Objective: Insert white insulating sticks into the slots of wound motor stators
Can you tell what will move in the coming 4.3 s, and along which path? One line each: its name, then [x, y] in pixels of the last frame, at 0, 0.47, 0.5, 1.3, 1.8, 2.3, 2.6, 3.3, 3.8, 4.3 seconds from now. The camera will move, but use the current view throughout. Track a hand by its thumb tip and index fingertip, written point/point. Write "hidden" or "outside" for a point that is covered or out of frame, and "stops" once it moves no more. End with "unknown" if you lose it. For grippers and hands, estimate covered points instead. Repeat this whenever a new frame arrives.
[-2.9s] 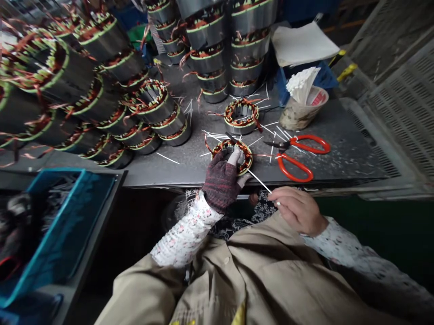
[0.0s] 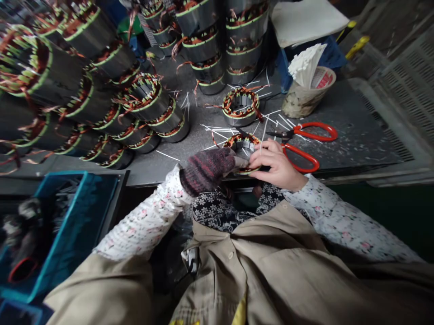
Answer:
white insulating stick: [264, 130] [266, 111] [266, 111] [266, 111] [266, 111] [266, 111] [266, 111] [266, 111] [266, 111] hidden
white insulating stick: hidden hidden hidden [270, 152] [270, 170] [255, 162] [252, 162] [283, 162] [241, 135] [241, 103]
right hand: [246, 172]/[248, 170] [302, 102]/[301, 107] [301, 97]/[302, 100] [283, 185]/[275, 187] [290, 185]/[284, 192] [259, 162]/[257, 171] [254, 160]/[259, 168] [284, 157]/[280, 173] [246, 163]/[248, 162] [303, 96]/[302, 100]

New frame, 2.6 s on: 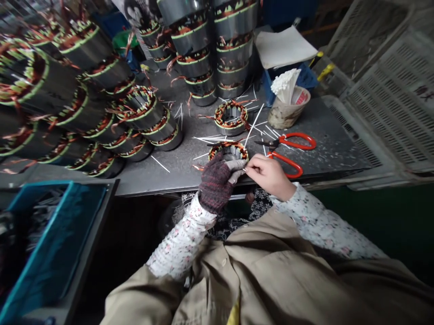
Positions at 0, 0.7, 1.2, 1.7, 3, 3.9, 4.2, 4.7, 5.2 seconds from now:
white insulating stick: [243, 169] [271, 169] [233, 144] [233, 115] stops
white insulating stick: hidden hidden hidden hidden [248, 170] [250, 173] [251, 171] [260, 169] [263, 170]
left hand: [240, 169]/[244, 164] [240, 173]/[240, 169] [221, 177]/[232, 172] [234, 178]/[238, 175] [242, 170]/[240, 152] [243, 170]/[246, 165] [243, 170]/[245, 164] [248, 175]/[241, 175] [251, 182]/[243, 164]
right hand: [245, 167]/[250, 175] [271, 165]/[269, 179] [238, 170]/[241, 169] [286, 110]/[286, 114] [253, 173]/[252, 178] [268, 170]/[274, 185] [254, 170]/[259, 185] [274, 157]/[283, 175] [285, 159]/[280, 147]

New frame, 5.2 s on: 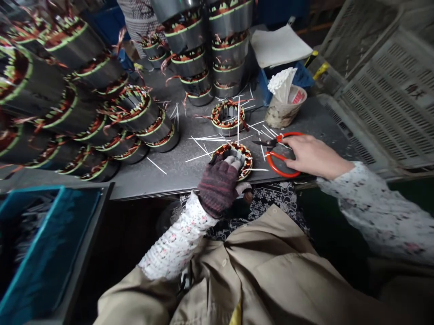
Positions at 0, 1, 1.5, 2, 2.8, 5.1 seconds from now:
copper-wound motor stator: [233, 162] [229, 163] [228, 164] [213, 161] [211, 162] [114, 87]
red-handled scissors: [279, 149] [277, 166] [268, 181] [290, 141] stops
left hand: [248, 182]/[239, 164] [240, 187]/[231, 174] [239, 187]/[231, 172] [214, 167]/[212, 167] [216, 172]/[212, 168] [140, 99]/[114, 93]
right hand: [281, 158]/[276, 146] [271, 170]/[263, 157] [265, 182]/[257, 174] [254, 154]/[252, 155] [227, 160]/[229, 165] [224, 160]/[224, 159]

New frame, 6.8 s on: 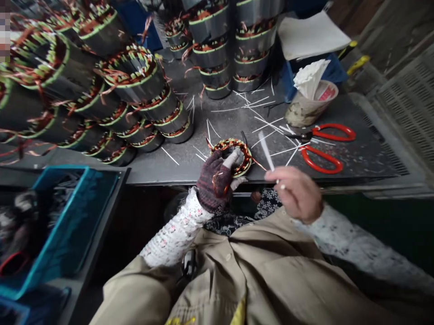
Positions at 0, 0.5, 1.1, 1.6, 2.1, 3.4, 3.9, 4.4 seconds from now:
copper-wound motor stator: [231, 158] [233, 158] [232, 157] [232, 158] hidden [244, 157] [246, 155] [247, 153]
white insulating stick: [267, 153] [252, 174] [248, 170] [259, 169] hidden [258, 123] stops
left hand: [246, 177]/[245, 152] [252, 174]/[243, 145] [246, 171]/[249, 164] [247, 172]/[243, 167] unknown
right hand: [278, 187]/[273, 192] [262, 184]/[259, 192] [249, 168]/[254, 177] [271, 175]/[267, 189] [267, 137]/[258, 151] [247, 173]/[247, 167] [247, 173]/[250, 170] [247, 174]/[248, 172]

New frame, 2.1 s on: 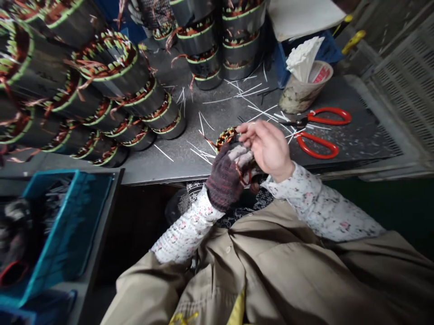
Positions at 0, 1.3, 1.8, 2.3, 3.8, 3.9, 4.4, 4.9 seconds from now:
right hand: [261, 125]/[253, 141] [243, 164]/[243, 159] [244, 165]/[246, 161] [244, 166]/[245, 164] [268, 171]/[264, 177] [263, 166]/[260, 171] [253, 157]/[256, 166] unknown

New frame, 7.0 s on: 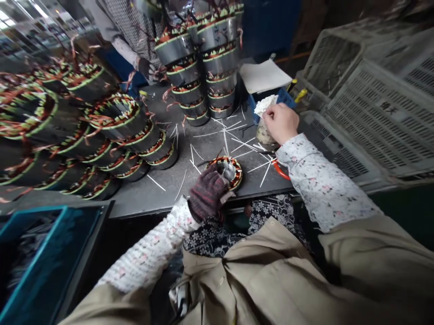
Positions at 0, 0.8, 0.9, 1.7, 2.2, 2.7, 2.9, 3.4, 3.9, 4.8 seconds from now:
white insulating stick: hidden [248, 196] [248, 196] [247, 195] [247, 195] [238, 186] [236, 185] [238, 186] [236, 186] [237, 191]
left hand: [233, 191]/[228, 188] [236, 188]/[231, 169] [237, 188]/[231, 168] [236, 188]/[230, 167] [236, 188]/[230, 167] [231, 184]/[232, 178] [231, 183]/[233, 180] [231, 183]/[234, 179] [231, 182]/[234, 179] [228, 180]/[230, 168]
right hand: [264, 116]/[266, 118] [264, 204]/[257, 211] [262, 200]/[256, 208] [263, 196]/[260, 207] [264, 197]/[262, 209] [241, 184]/[240, 190] [239, 184]/[243, 194] [241, 185]/[245, 194] [240, 187]/[243, 195] [252, 192]/[258, 208]

